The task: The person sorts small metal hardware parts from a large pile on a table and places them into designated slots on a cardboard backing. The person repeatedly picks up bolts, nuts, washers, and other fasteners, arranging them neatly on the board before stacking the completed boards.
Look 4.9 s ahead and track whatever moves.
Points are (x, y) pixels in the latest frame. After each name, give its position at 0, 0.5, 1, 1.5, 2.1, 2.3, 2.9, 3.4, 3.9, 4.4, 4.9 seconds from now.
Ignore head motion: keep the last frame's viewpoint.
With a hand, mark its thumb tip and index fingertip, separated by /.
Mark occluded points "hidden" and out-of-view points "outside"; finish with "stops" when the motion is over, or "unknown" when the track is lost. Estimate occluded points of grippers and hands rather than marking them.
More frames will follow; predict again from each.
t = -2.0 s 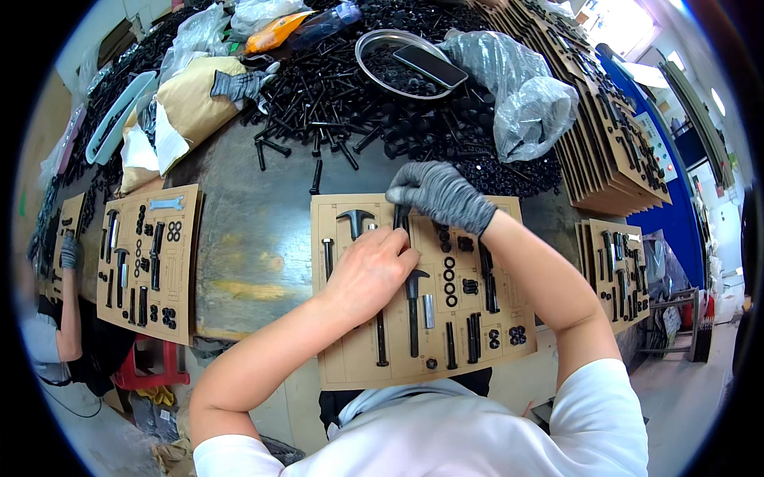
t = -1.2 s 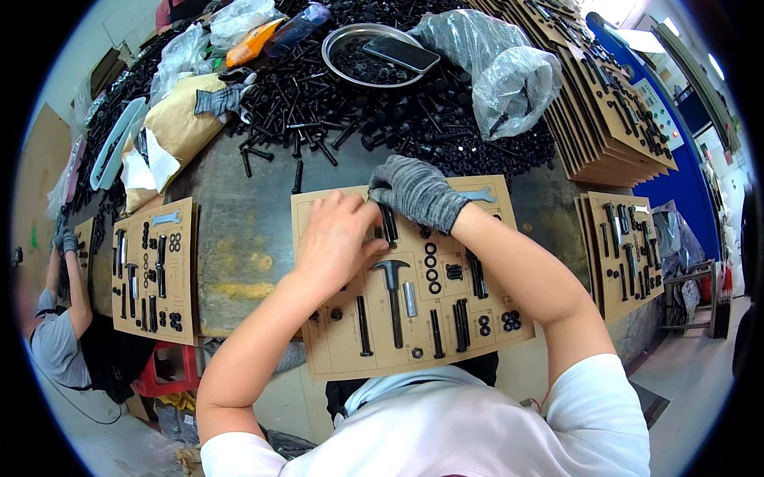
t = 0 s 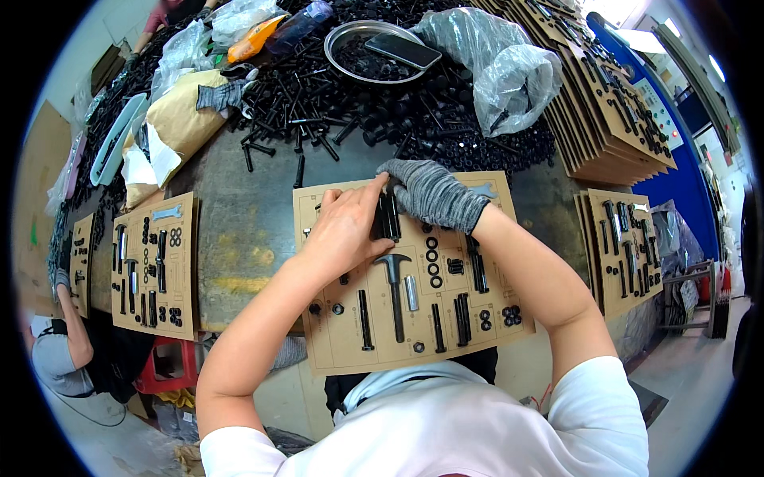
cardboard hardware board: (409, 272) (409, 272) (409, 272) (409, 272) (409, 272) (409, 272) (416, 257) (422, 261) (482, 287) (573, 303) (617, 266)
bunch of black bolts: (387, 216) (391, 212) (391, 212) (391, 212) (391, 212) (391, 212) (391, 212) (391, 212) (507, 228) (633, 279) (664, 274)
pair of black bolts: hidden (367, 137) (468, 232) (479, 260) (479, 255) (479, 255) (479, 255) (479, 255) (516, 315) (547, 360) (569, 300)
left hand: (386, 245)/(382, 174) (367, 144)/(364, 127) (457, 209)/(478, 194) (481, 248)/(499, 236) (354, 162)/(351, 165) (367, 169)/(367, 168) (411, 352)/(422, 348) (396, 356)/(409, 345) (399, 363)/(410, 367) (517, 311)/(511, 312) (603, 199)/(599, 204)
right hand: (395, 184)/(386, 174) (388, 136)/(384, 128) (528, 265)/(528, 246) (508, 299)/(507, 282) (478, 358)/(461, 356) (480, 361)/(469, 366) (410, 162)/(396, 156) (419, 163)/(399, 156) (533, 207)/(521, 190) (626, 287)/(624, 270) (648, 310)/(645, 297)

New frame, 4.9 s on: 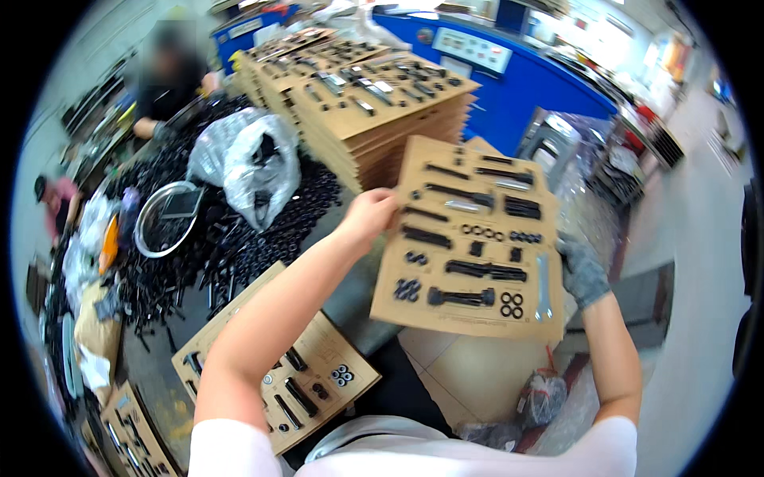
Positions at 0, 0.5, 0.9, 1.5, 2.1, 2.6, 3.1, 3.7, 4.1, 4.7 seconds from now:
cardboard hardware board: (474, 238) (486, 212) (483, 215) (471, 208) stops
bunch of black bolts: (522, 207) (529, 196) (523, 200) (520, 189) hidden hidden hidden hidden hidden hidden
pair of black bolts: (461, 297) (452, 237) (441, 232) (436, 216) stops
bunch of black bolts: hidden hidden hidden hidden hidden (159, 317) (212, 347) (217, 352) stops
pair of black bolts: hidden hidden hidden hidden hidden hidden hidden hidden (224, 309) (218, 282)
left hand: (401, 199)/(405, 204) (435, 155)/(442, 156) (438, 154)/(440, 156) (193, 291)/(192, 280) (178, 328)/(164, 312) (178, 341)/(175, 331) (231, 373)/(231, 362) (239, 368)/(198, 320) (217, 315)/(212, 307) (228, 290)/(220, 280)
right hand: (554, 242)/(543, 231) (552, 243)/(546, 235) (542, 249)/(538, 241) (495, 256)/(497, 239) (187, 292)/(186, 292) (160, 294)/(154, 291) (214, 325)/(217, 316) (225, 325)/(217, 317) (232, 264)/(228, 261) (251, 269)/(238, 264)

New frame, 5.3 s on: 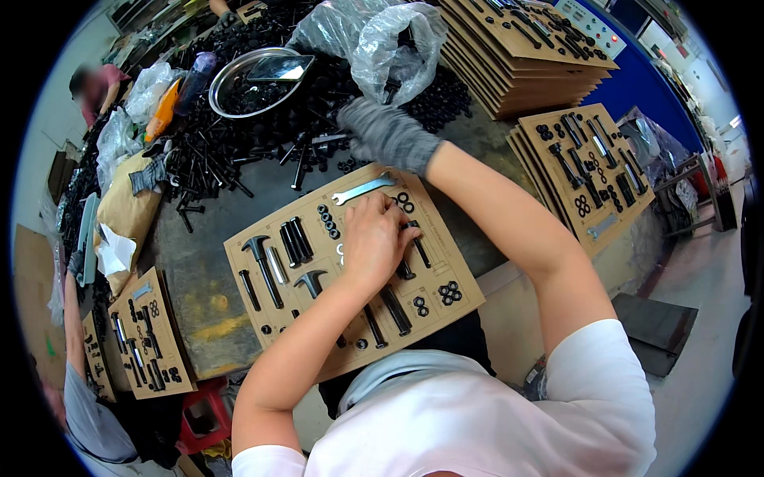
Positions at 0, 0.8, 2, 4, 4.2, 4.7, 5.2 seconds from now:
pair of black bolts: (417, 244) (421, 244) (438, 247) hidden hidden hidden hidden
pair of black bolts: hidden hidden hidden hidden hidden (167, 218) (215, 298)
left hand: (414, 232)/(403, 221) (408, 230)/(395, 218) (260, 204)/(262, 203) (161, 235)/(162, 224) (152, 246)/(149, 230) (169, 225)/(168, 215) (213, 285)/(212, 281)
right hand: (358, 143)/(350, 127) (431, 270)/(441, 256) (443, 333)/(440, 336) (317, 306)/(336, 298) (201, 269)/(203, 258) (182, 220)/(175, 210) (223, 300)/(229, 287)

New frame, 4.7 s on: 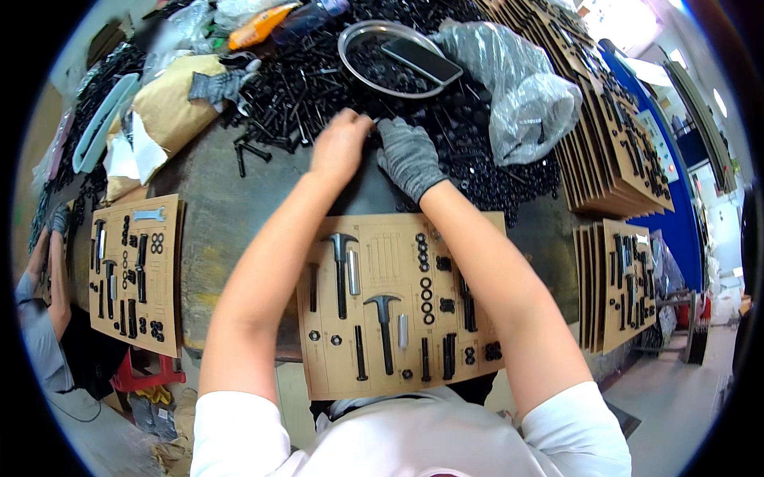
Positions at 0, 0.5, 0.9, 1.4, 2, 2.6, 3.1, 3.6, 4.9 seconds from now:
pair of black bolts: (365, 126) (489, 293) (488, 309) stops
bunch of black bolts: hidden hidden hidden hidden hidden (334, 174) (365, 174) (394, 224) (395, 264)
left hand: (354, 138)/(366, 124) (496, 274)/(487, 268) (484, 283)/(478, 275) (411, 187)/(415, 169) (299, 174)/(293, 170) (295, 202)/(295, 188) (293, 205)/(294, 199) (357, 277)/(374, 268) (385, 285)/(388, 235)
right hand: (381, 147)/(381, 126) (522, 299)/(531, 283) (496, 335)/(499, 324) (521, 319)/(519, 306) (336, 132)/(341, 117) (346, 178)/(349, 160) (365, 157)/(370, 146) (396, 189)/(398, 180) (404, 242)/(399, 222)

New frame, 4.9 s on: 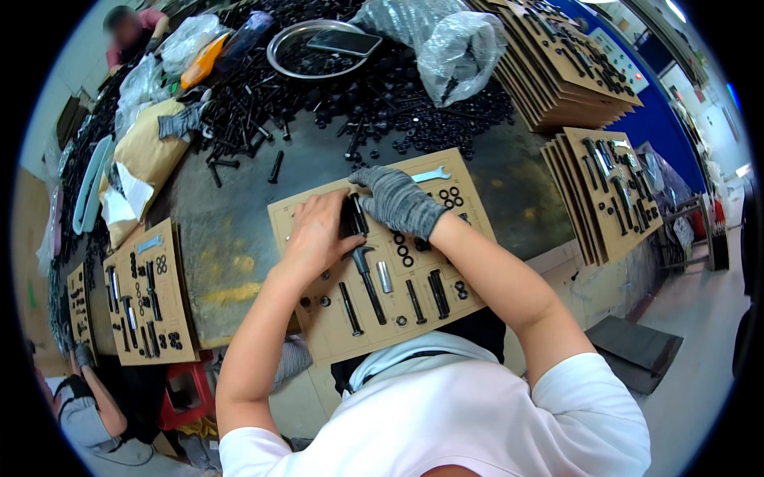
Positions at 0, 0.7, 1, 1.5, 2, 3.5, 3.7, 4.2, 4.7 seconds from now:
cardboard hardware board: (384, 256) (384, 256) (384, 256) (384, 256) (385, 248) (568, 254) (607, 249) (617, 192) (614, 189)
pair of black bolts: (467, 236) (467, 236) (467, 236) (467, 236) (462, 227) (553, 326) (573, 300) (589, 210) (577, 183)
bunch of black bolts: (355, 215) (355, 216) (355, 216) (355, 216) (350, 215) (635, 233) (658, 230) (662, 206) (650, 197)
left hand: (356, 237)/(345, 193) (393, 182)/(391, 175) (311, 174)/(308, 171) (326, 198)/(331, 195) (434, 328)/(444, 320) (510, 228)/(512, 218) (569, 185)/(571, 176) (599, 130)/(599, 130) (601, 125)/(596, 126)
right hand: (363, 196)/(356, 180) (432, 168)/(427, 164) (485, 232)/(484, 225) (472, 332)/(465, 336) (386, 165)/(378, 157) (627, 242)/(620, 238) (647, 261)/(641, 257) (652, 253)/(647, 248) (641, 245)/(638, 239)

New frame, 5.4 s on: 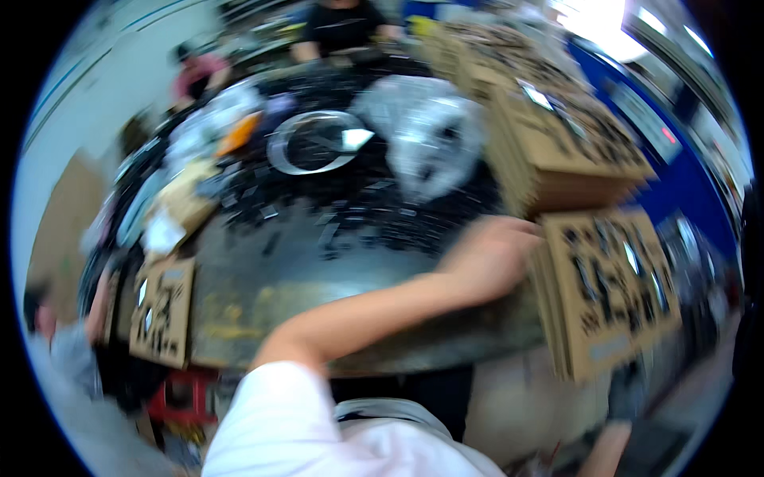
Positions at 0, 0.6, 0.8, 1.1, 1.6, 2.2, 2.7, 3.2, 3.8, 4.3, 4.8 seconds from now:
pair of black bolts: (564, 261) (553, 246) (553, 246) (553, 246) hidden hidden hidden hidden hidden hidden hidden
loose grey work glove: (215, 185) (215, 185) (215, 185) (215, 185) (215, 185) (215, 185) (215, 185) (203, 183) (179, 184) stops
orange snack bag: (239, 134) (239, 134) (239, 134) (239, 134) (239, 134) (239, 134) (239, 134) (239, 134) (224, 151) stops
heap of long black bolts: (263, 191) (263, 191) (263, 191) (263, 191) (263, 191) (263, 191) (263, 191) (263, 191) (260, 213) (254, 222) (251, 231)
left hand: (522, 259)/(532, 248) (261, 320)/(257, 310) (260, 324)/(258, 314) (264, 324)/(262, 314) (279, 322)/(277, 313) (283, 323)/(278, 313) (229, 283)/(228, 271) (184, 189)/(182, 185) (250, 160)/(252, 159) (243, 171)/(245, 170) (235, 193)/(237, 187)
right hand: (634, 363)/(634, 352) (636, 279)/(649, 267) (627, 272)/(640, 258) (624, 271)/(630, 250) (641, 276)/(641, 262) (427, 283)/(416, 268) (241, 204)/(238, 203) (256, 163)/(254, 160) (260, 161)/(272, 158) (254, 176)/(260, 171) (247, 198)/(254, 187)

